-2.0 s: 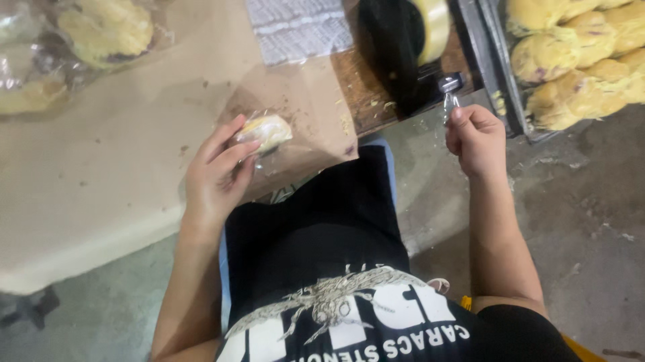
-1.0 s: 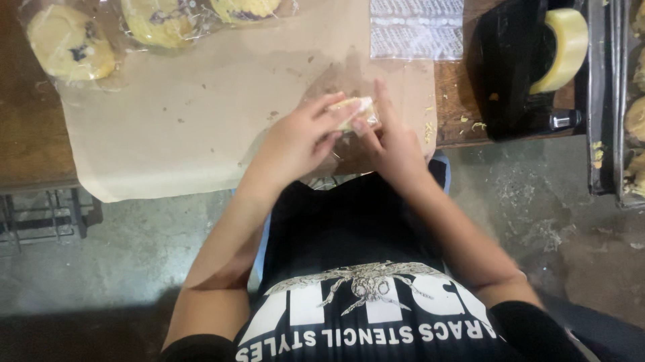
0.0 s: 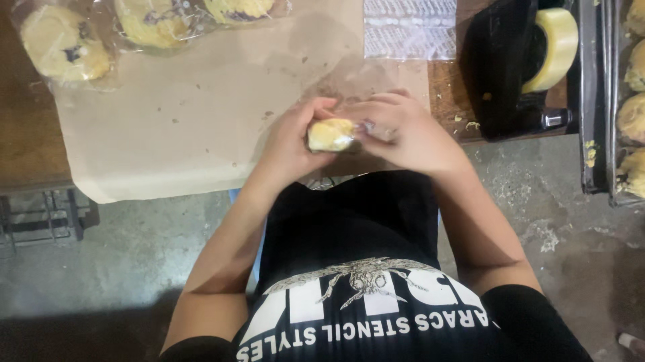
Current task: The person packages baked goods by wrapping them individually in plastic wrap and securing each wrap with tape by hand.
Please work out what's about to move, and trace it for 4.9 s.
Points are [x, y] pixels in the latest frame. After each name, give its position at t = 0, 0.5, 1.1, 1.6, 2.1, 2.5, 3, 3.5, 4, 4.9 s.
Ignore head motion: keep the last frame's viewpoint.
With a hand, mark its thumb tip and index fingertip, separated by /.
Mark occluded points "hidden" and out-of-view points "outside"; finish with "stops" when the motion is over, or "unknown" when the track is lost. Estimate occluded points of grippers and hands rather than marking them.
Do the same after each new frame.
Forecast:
plastic-wrapped yellow bun: [332, 135] [312, 141] [324, 117] [322, 126] [330, 124] [328, 117] [333, 110] [338, 119] [293, 28] hidden
plastic-wrapped yellow bun: [64, 45] [64, 45] [64, 45] [64, 45] [64, 45] [64, 45] [64, 45] [64, 45] [64, 45] [343, 118]
left hand: [338, 155]/[329, 102] [317, 160]/[304, 118] [324, 143]/[324, 117] [312, 123]/[308, 89] [308, 136]/[322, 124] [313, 143]/[324, 126] [316, 135]/[326, 125] [318, 141]/[326, 123] [228, 100]/[193, 49] [341, 151]/[303, 85]
right hand: [357, 145]/[343, 113] [336, 161]/[341, 133] [340, 143]/[333, 127] [330, 121]/[325, 109] [571, 86]/[575, 86] [546, 125]/[542, 113] [417, 152]/[405, 153] [349, 133]/[357, 94] outside [342, 140]/[349, 83]

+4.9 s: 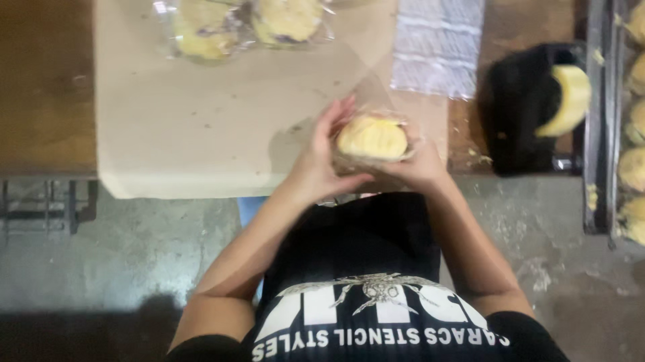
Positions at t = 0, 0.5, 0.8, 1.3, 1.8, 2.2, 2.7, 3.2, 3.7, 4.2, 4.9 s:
plastic-wrapped yellow bun: [372, 140] [363, 143] [367, 137] [362, 146] [371, 149] [377, 140] [376, 139] [379, 143] [367, 150] stops
left hand: [366, 169]/[342, 105] [351, 161]/[338, 141] [360, 160]/[368, 142] [359, 145]/[359, 118] [359, 169]/[376, 149] [365, 157]/[378, 146] [361, 150]/[373, 144] [367, 165]/[380, 157] [361, 155]/[365, 118] [366, 176]/[360, 108] [356, 168]/[344, 150]
right hand: [366, 160]/[379, 108] [369, 166]/[389, 137] [374, 162]/[377, 144] [381, 145]/[377, 127] [541, 143]/[544, 142] [558, 133]/[541, 143] [540, 188]/[539, 189] [392, 164]/[394, 151] [376, 120]/[387, 94] [373, 174]/[369, 129] [376, 180]/[386, 158]

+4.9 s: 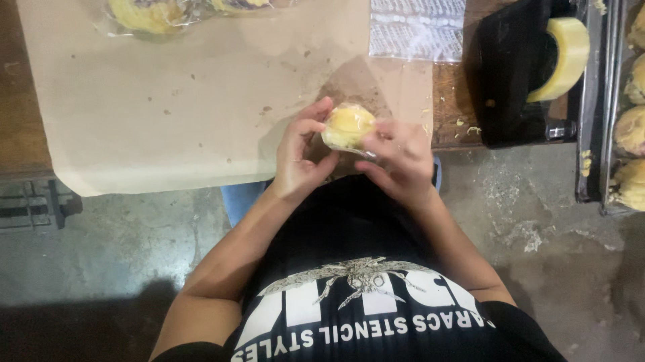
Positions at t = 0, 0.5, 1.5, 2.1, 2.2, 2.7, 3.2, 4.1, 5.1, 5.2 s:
plastic-wrapped yellow bun: [349, 128] [359, 130] [352, 133] [382, 125] [384, 121] [380, 116] [372, 116] [354, 128] [324, 135] [317, 132]
left hand: [341, 147]/[325, 128] [342, 150]/[331, 132] [343, 128]/[342, 96] [351, 150]/[367, 133] [353, 144]/[369, 131] [352, 137]/[365, 126] [353, 137]/[364, 130] [323, 137]/[320, 100] [335, 146]/[321, 97] [327, 148]/[314, 99]
right hand: [362, 159]/[370, 135] [398, 106]/[401, 97] [365, 130]/[365, 116] [584, 103]/[589, 105] [563, 103]/[558, 99] [547, 146]/[538, 160] [399, 146]/[392, 139] [360, 140]/[376, 95] [354, 147]/[352, 97] [391, 132]/[385, 98]

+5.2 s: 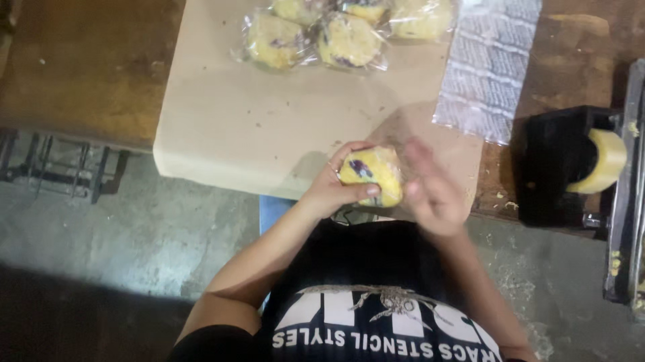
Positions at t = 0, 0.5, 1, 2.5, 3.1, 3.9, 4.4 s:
plastic-wrapped yellow bun: [371, 176] [361, 182] [371, 165] [206, 49] [201, 18] stops
plastic-wrapped yellow bun: [275, 41] [275, 41] [275, 41] [275, 41] [324, 99] [411, 157] [409, 160]
left hand: [374, 190]/[371, 149] [369, 169]/[362, 144] [367, 164]/[368, 136] [189, 54]/[183, 43] [329, 130]/[304, 75] [392, 175]/[374, 156] [398, 179]/[405, 161]
right hand: [429, 190]/[429, 161] [495, 122]/[482, 117] [567, 236]/[558, 243] [450, 115]/[450, 108] [389, 175]/[387, 165] [411, 186]/[440, 163] [403, 181]/[411, 169]

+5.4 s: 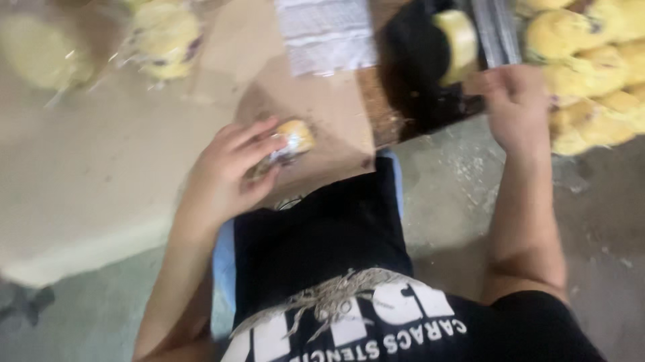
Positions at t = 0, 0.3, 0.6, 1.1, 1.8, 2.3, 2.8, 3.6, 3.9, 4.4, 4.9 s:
plastic-wrapped yellow bun: [286, 142] [292, 136] [288, 135] [290, 132] [280, 144] [283, 153] [287, 147] [289, 149] [289, 158] [305, 151] [311, 141]
left hand: [274, 165]/[281, 144] [279, 159]/[290, 140] [275, 159]/[286, 139] [275, 160]/[286, 146] [275, 163]/[263, 116] [293, 170]/[272, 118] [297, 165]/[251, 140] [293, 156]/[291, 146] [287, 154]/[273, 126] [297, 171]/[301, 152] [305, 164]/[307, 153]
right hand: [485, 67]/[493, 68] [467, 72]/[459, 82] [482, 119]/[479, 130] [329, 160]/[320, 148] [272, 126]/[280, 92] [288, 180]/[263, 135] [336, 125]/[339, 120] [309, 155]/[308, 140] [309, 148]/[300, 136] [351, 151]/[351, 145] [466, 75]/[457, 86]

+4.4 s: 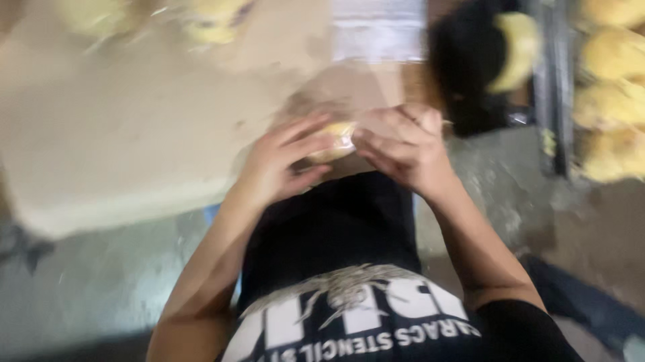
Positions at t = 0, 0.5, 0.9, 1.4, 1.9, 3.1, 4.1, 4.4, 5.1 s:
plastic-wrapped yellow bun: [333, 142] [355, 130] [348, 130] [324, 137] [290, 155] outside stops
plastic-wrapped yellow bun: [217, 18] [217, 18] [217, 18] [217, 18] [217, 18] [289, 87] [309, 128] [311, 129] [313, 133]
left hand: [319, 162]/[327, 144] [327, 156]/[331, 145] [323, 151]/[327, 142] [320, 154]/[328, 147] [324, 164]/[327, 127] [296, 130]/[263, 82] [306, 140]/[268, 125] [302, 146]/[285, 125] [303, 150]/[294, 125]
right hand: [375, 149]/[377, 142] [498, 86]/[486, 96] [490, 131]/[482, 142] [343, 145]/[335, 129] [326, 144]/[348, 105] [310, 129]/[321, 54] [330, 148]/[341, 115] [347, 147]/[369, 93] [344, 111]/[333, 95]

